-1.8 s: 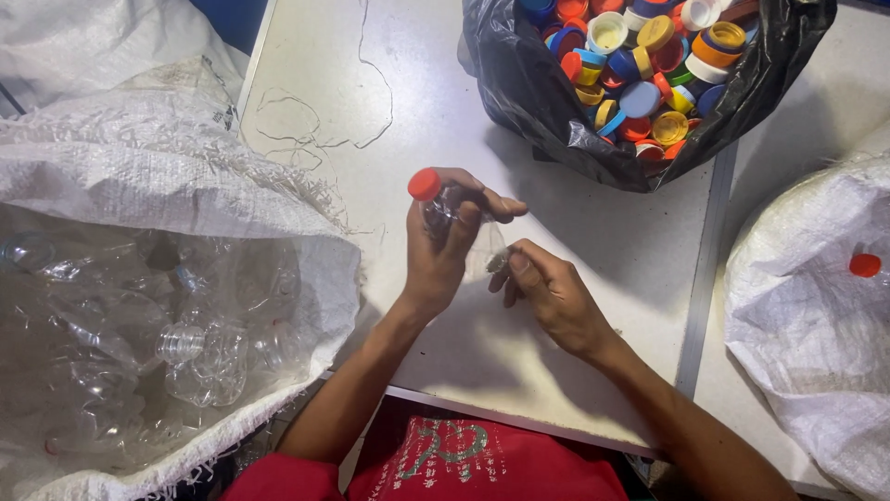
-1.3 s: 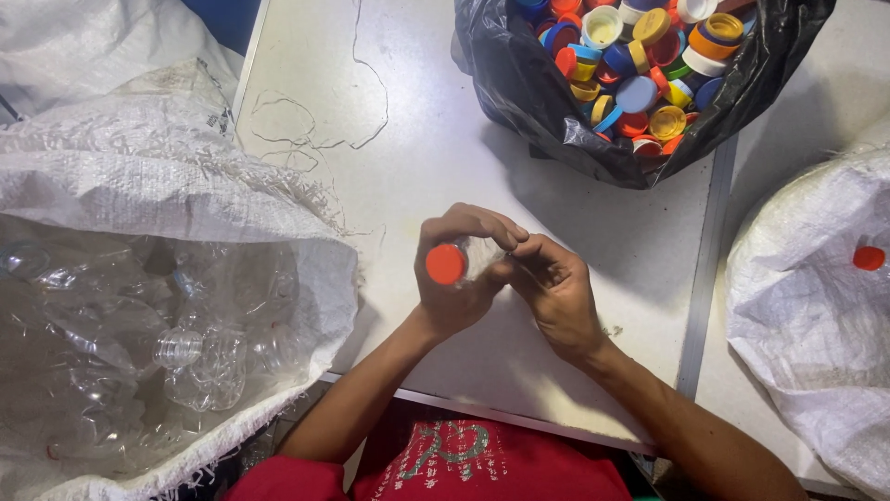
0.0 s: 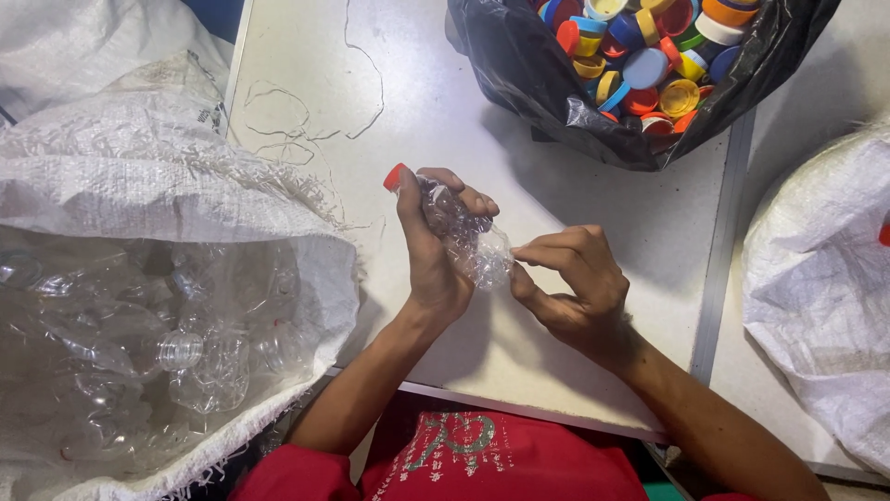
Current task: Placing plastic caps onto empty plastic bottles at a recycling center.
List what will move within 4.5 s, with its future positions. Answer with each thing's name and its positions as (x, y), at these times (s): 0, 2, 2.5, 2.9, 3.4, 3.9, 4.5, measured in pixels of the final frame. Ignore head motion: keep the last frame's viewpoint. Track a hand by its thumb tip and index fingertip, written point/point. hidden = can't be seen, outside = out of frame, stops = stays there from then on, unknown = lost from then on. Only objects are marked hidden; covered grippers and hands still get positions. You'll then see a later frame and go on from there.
small clear plastic bottle with red cap: (453, 227) outside hidden hidden hidden hidden hidden
large clear plastic bottle: hidden hidden hidden hidden hidden (126, 341) (703, 108)
left hand: (400, 181)/(457, 192) (565, 247)/(564, 243) (540, 241)/(533, 232) (540, 224)/(543, 210) (524, 233)/(527, 218) (533, 239)/(536, 221) (577, 365)/(558, 330)
right hand: (507, 274)/(522, 258) outside unknown

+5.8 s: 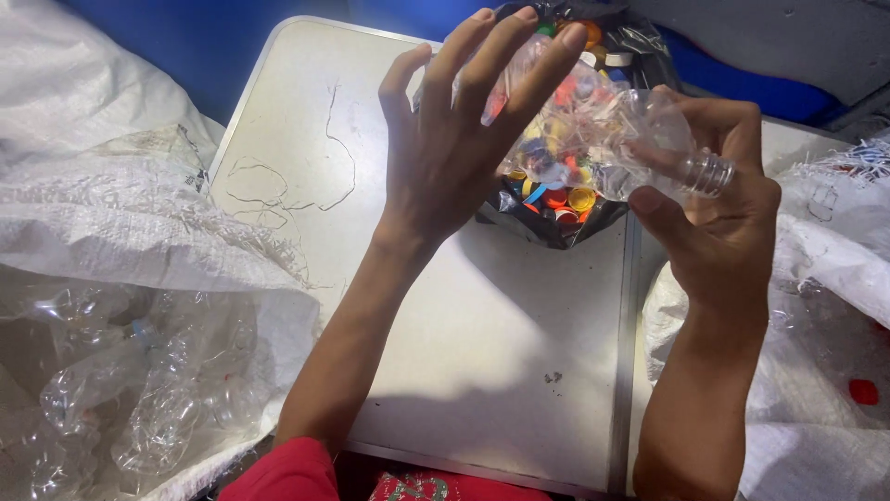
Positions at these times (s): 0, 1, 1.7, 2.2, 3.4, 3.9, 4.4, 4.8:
large clear plastic bottle: (577, 122) (528, 67) (474, 120) (472, 208) (421, 254) (391, 231) stops
left hand: (499, 108)/(564, 55) (437, 85)/(408, 0) (418, 85)/(494, 32) (437, 183)/(460, 112) (384, 303)/(410, 152) (315, 205)/(356, 175) (337, 214)/(365, 171) (339, 208)/(371, 170)
right hand: (626, 200)/(639, 154) (551, 172)/(571, 147) (500, 196)/(524, 181) (495, 283)/(505, 268) (498, 335)/(466, 324) (484, 326)/(512, 279) (476, 327)/(505, 291) (469, 340)/(498, 307)

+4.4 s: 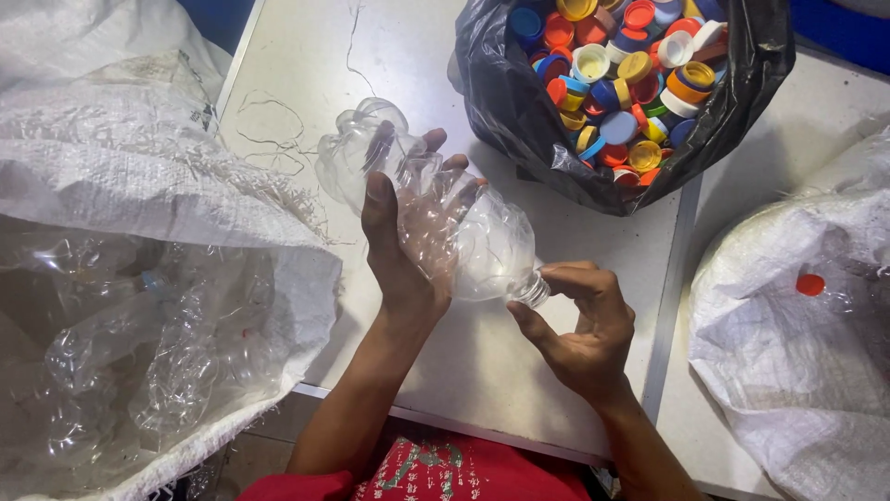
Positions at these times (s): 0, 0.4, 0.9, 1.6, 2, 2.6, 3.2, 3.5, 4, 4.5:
large clear plastic bottle: (431, 206) (426, 201) (439, 189) (515, 197) (531, 204) (579, 194) (589, 196) (583, 191) (516, 180) (471, 177)
left hand: (364, 180)/(393, 126) (367, 174)/(400, 125) (420, 211)/(468, 128) (560, 265)/(531, 175) (552, 239)/(527, 178) (592, 292)/(567, 188) (601, 292)/(569, 199) (588, 278)/(556, 198) (475, 196)/(528, 196) (432, 179)/(481, 158)
right hand: (512, 310)/(548, 273) (503, 323)/(540, 290) (514, 306)/(551, 288) (491, 284)/(548, 194) (531, 284)/(530, 212) (580, 274)/(557, 219) (598, 281)/(562, 218) (591, 271)/(555, 211) (658, 194)/(642, 194) (672, 21)/(693, 26)

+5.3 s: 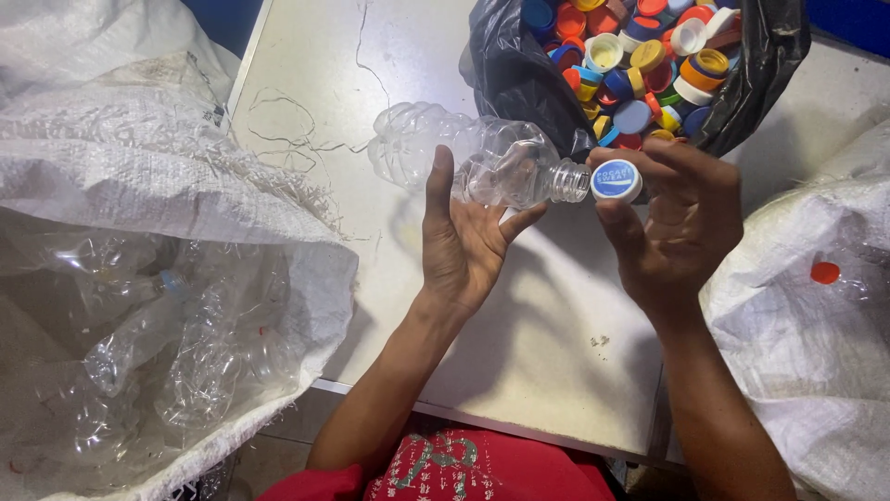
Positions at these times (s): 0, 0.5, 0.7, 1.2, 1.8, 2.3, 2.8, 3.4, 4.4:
large clear plastic bottle: (470, 159) (463, 156) (469, 165) (472, 186) (485, 200) (472, 184) (472, 171) (480, 181) outside
white bottle cap with blue logo: (615, 181) (589, 192) (620, 201) (633, 233) (637, 257) (620, 255) (611, 256) (618, 259) hidden
left hand: (441, 167)/(487, 145) (445, 168)/(492, 137) (473, 187)/(492, 143) (518, 239)/(499, 140) (560, 284)/(525, 153) (516, 250)/(501, 144) (501, 230)/(482, 134) (518, 239)/(492, 131) (518, 198)/(485, 142)
right hand: (600, 203)/(660, 145) (570, 211)/(599, 161) (596, 212)/(627, 190) (610, 276)/(650, 199) (674, 232)/(594, 244) (618, 268)/(603, 248) (617, 270)/(594, 249) (584, 267)/(634, 235) outside

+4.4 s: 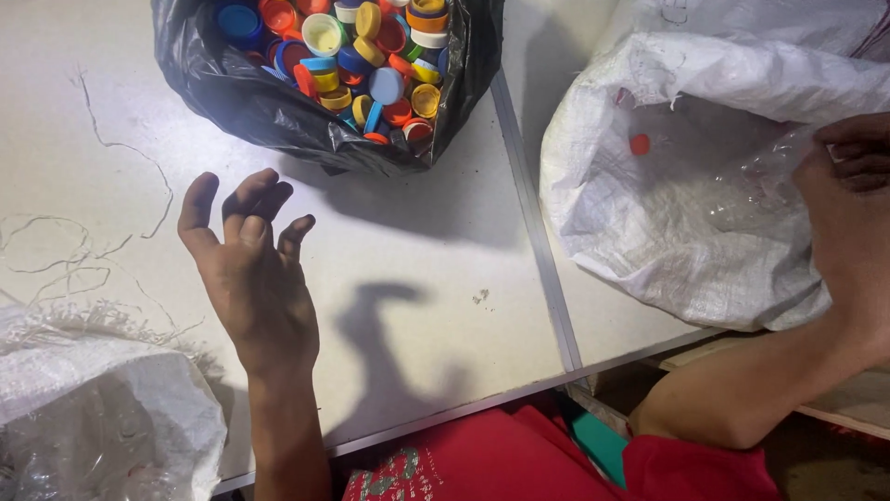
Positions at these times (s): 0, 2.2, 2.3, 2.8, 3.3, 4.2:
left hand: (251, 235)/(207, 186) (304, 222)/(317, 207) (321, 227)/(324, 212) (325, 251)/(318, 235) (237, 250)/(259, 188) outside
right hand: (817, 171)/(839, 157) (382, 307)/(340, 260) (313, 390)/(248, 358) outside (27, 303)/(40, 237) (404, 231)/(412, 248)

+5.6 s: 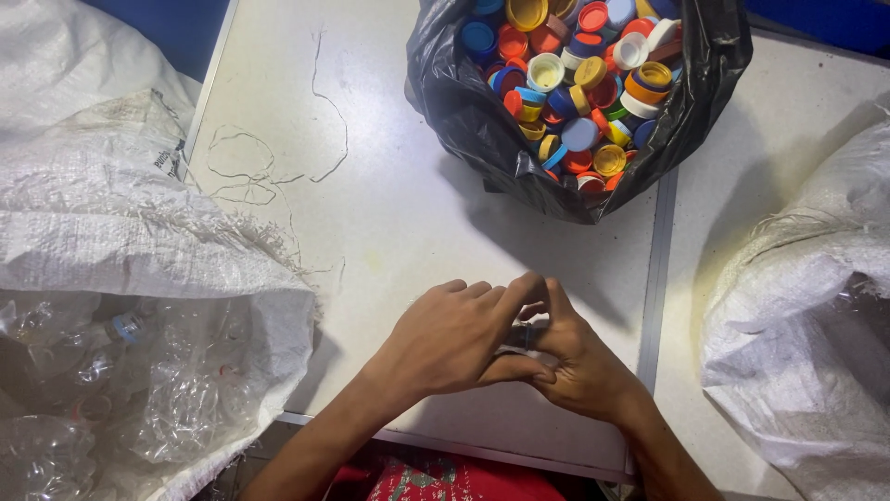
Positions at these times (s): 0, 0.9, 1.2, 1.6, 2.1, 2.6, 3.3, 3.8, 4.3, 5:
small clear plastic bottle with teal neck ring: (523, 337) (519, 300) (515, 283) (506, 296) (510, 306) (507, 304) (521, 303) (539, 305) (541, 309) (563, 269)
left hand: (548, 376)/(527, 288) (468, 237)/(505, 230) (460, 227)/(493, 235) (401, 242)/(471, 250) (404, 274)/(500, 279) (392, 256)/(486, 296) (441, 242)/(506, 233) (459, 251)/(517, 240) (457, 274)/(512, 262) (508, 250)/(508, 254)
right hand: (497, 363)/(496, 349) (503, 354)/(508, 301) (541, 322)/(508, 305) (563, 330)/(522, 312) (516, 355)/(514, 324) (537, 332)/(523, 299) (516, 349)/(508, 323) (551, 357)/(529, 319) (547, 352)/(554, 296) (586, 333)/(554, 303)

